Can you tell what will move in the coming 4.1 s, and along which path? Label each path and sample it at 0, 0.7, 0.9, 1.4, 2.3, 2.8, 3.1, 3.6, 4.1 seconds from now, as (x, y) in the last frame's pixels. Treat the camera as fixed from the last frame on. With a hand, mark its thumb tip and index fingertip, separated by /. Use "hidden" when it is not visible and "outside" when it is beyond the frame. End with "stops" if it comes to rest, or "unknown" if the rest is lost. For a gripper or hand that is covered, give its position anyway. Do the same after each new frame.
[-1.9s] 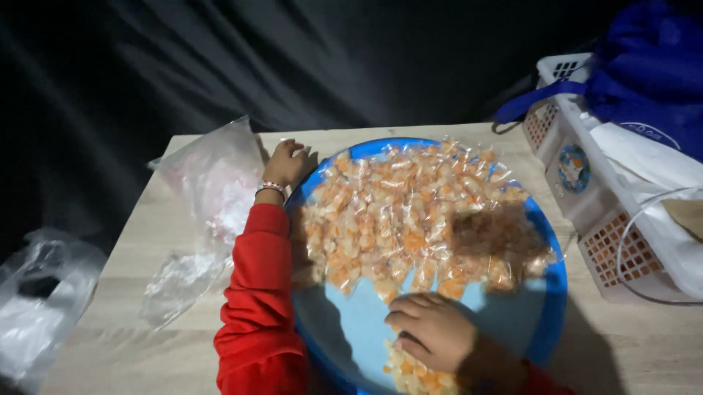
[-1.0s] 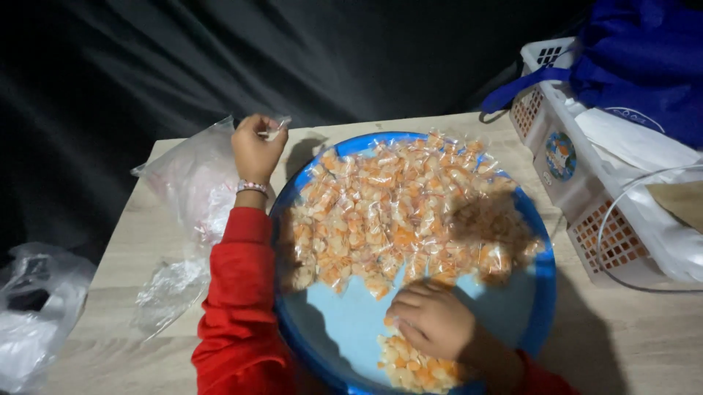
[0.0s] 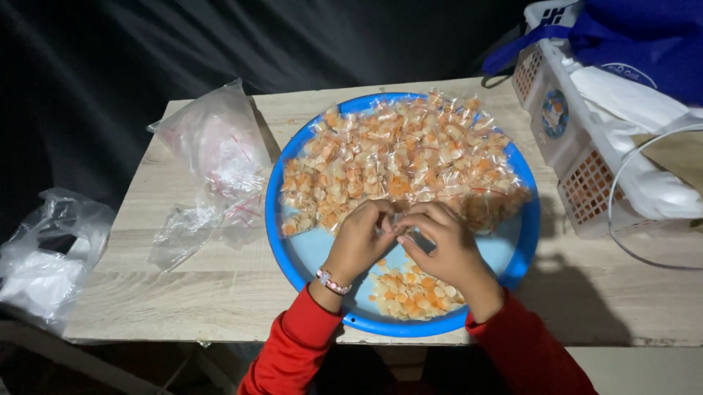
small clear plastic pouch: (393, 223) (398, 225) (401, 223) (408, 210) (404, 217) (396, 229) (380, 213) (387, 213) (384, 217)
left hand: (403, 229)/(393, 214) (405, 238)/(397, 220) (411, 242)/(393, 213) (379, 216)/(385, 196) (416, 246)/(411, 200) (416, 239)/(410, 213) (397, 223)/(385, 199) (401, 225)/(391, 195) (400, 235)/(389, 201)
right hand: (402, 236)/(399, 229) (398, 237)/(400, 230) (413, 230)/(415, 229) (425, 217)/(427, 224) (408, 225)/(409, 230) (404, 235)/(397, 224) (422, 234)/(412, 226) (391, 301)/(377, 277) (399, 291)/(389, 288)

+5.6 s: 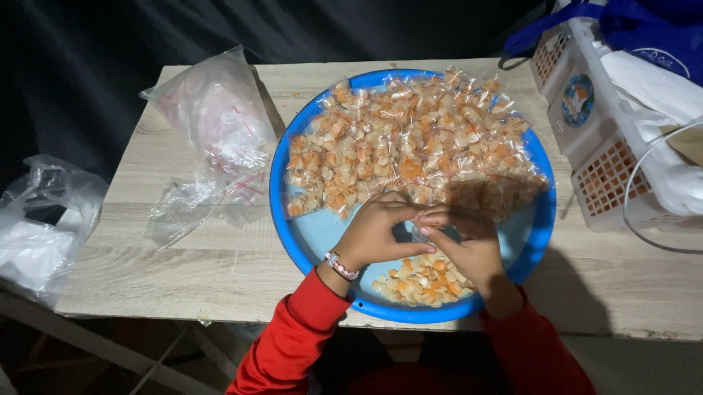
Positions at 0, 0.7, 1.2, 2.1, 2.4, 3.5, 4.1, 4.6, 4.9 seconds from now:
small clear plastic pouch: (413, 229) (408, 211) (402, 209) (408, 231) (408, 230) (413, 230) (410, 218) stops
pinch of orange and white crackers: hidden hidden (432, 271) (426, 229) (424, 229) (419, 229) hidden hidden hidden
left hand: (434, 251)/(425, 221) (424, 230)/(415, 199) (419, 225)/(410, 196) (423, 251)/(420, 219) (424, 251)/(423, 208) (426, 256)/(413, 220) (424, 242)/(407, 212) (420, 236)/(403, 208) (419, 235)/(400, 208)
right hand: (421, 229)/(421, 222) (442, 235)/(429, 228) (431, 281)/(421, 269) (425, 228)/(425, 216) (425, 231)/(421, 217) (416, 216)/(416, 209) (457, 221)/(447, 217) (460, 269)/(454, 254) (451, 293)/(444, 270)

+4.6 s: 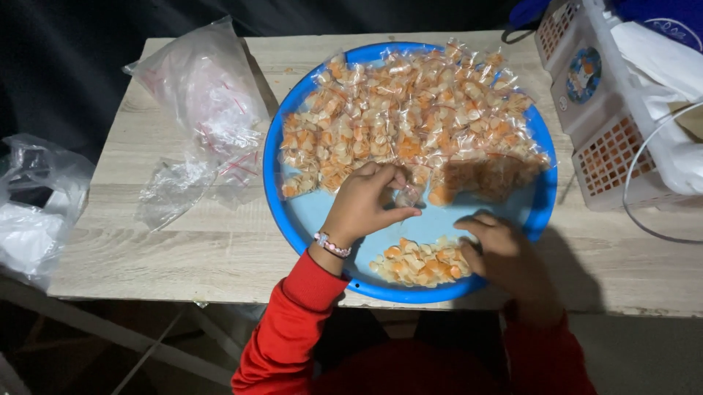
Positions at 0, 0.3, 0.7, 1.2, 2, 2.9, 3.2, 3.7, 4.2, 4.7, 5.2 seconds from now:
small clear plastic pouch: (408, 193) (406, 194) (406, 196) (408, 201) (409, 203) (409, 202) (410, 201) (396, 184) stops
pinch of orange and white crackers: hidden (455, 255) (447, 251) (443, 205) (417, 197) (416, 200) hidden hidden hidden hidden hidden
pinch of orange and white crackers: hidden hidden hidden hidden hidden hidden hidden hidden hidden (411, 243) (430, 249)
left hand: (419, 215)/(401, 187) (418, 214)/(399, 186) (418, 218)/(400, 188) (420, 226)/(403, 192) (423, 229)/(401, 192) (422, 227)/(400, 192) (421, 224)/(401, 189) (418, 195)/(398, 168) (415, 195)/(399, 170) (416, 198)/(398, 173) (414, 205)/(400, 178)
right hand: (458, 249)/(453, 234) (449, 272)/(442, 249) (439, 260)/(434, 245) (438, 211)/(444, 190) (414, 205)/(413, 188) (412, 207)/(413, 193) (423, 195)/(422, 190) (425, 232)/(414, 234) (411, 244)/(392, 242) (422, 249)/(401, 236) (424, 258)/(418, 244)

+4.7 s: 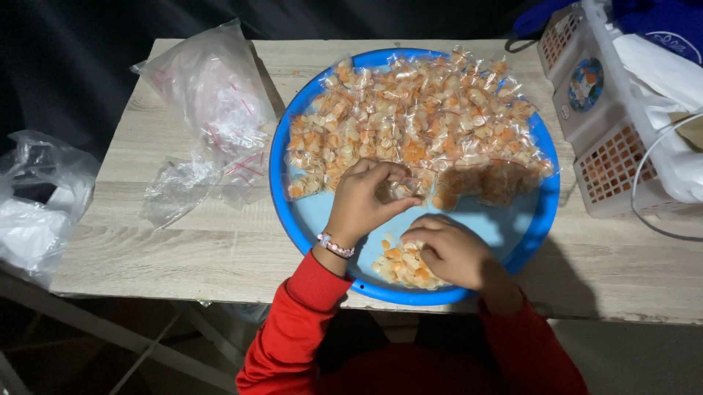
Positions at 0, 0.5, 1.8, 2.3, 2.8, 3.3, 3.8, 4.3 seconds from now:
small clear plastic pouch: (402, 189) (402, 192) (407, 206) (407, 205) (405, 196) (404, 195) (405, 205) (406, 207)
pinch of orange and white crackers: (414, 247) (433, 253) (415, 203) (410, 207) hidden hidden hidden hidden
pinch of orange and white crackers: hidden hidden hidden hidden hidden (422, 253) (426, 203) (419, 196)
left hand: (421, 201)/(404, 176) (419, 208)/(406, 181) (423, 226)/(417, 191) (422, 224)/(417, 192) (416, 212)/(409, 184) (417, 212)/(409, 184) (420, 221)/(414, 188) (417, 224)/(413, 190)
right hand: (424, 252)/(404, 240) (427, 262)/(421, 247) (416, 204)/(412, 194) (416, 207)/(408, 199) (434, 246)/(421, 231) (422, 256)/(415, 249) (427, 202)/(424, 191) (416, 201)/(409, 188)

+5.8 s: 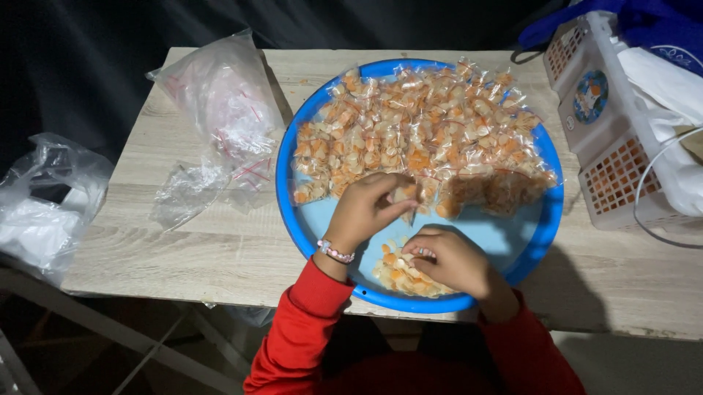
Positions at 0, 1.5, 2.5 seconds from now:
small clear plastic pouch: (404, 199) (365, 193) hidden
left hand: (421, 205)/(411, 186) (379, 174)/(359, 166) (254, 173)/(255, 163)
right hand: (415, 263)/(408, 252) (411, 257)/(404, 248) (420, 249)/(415, 239)

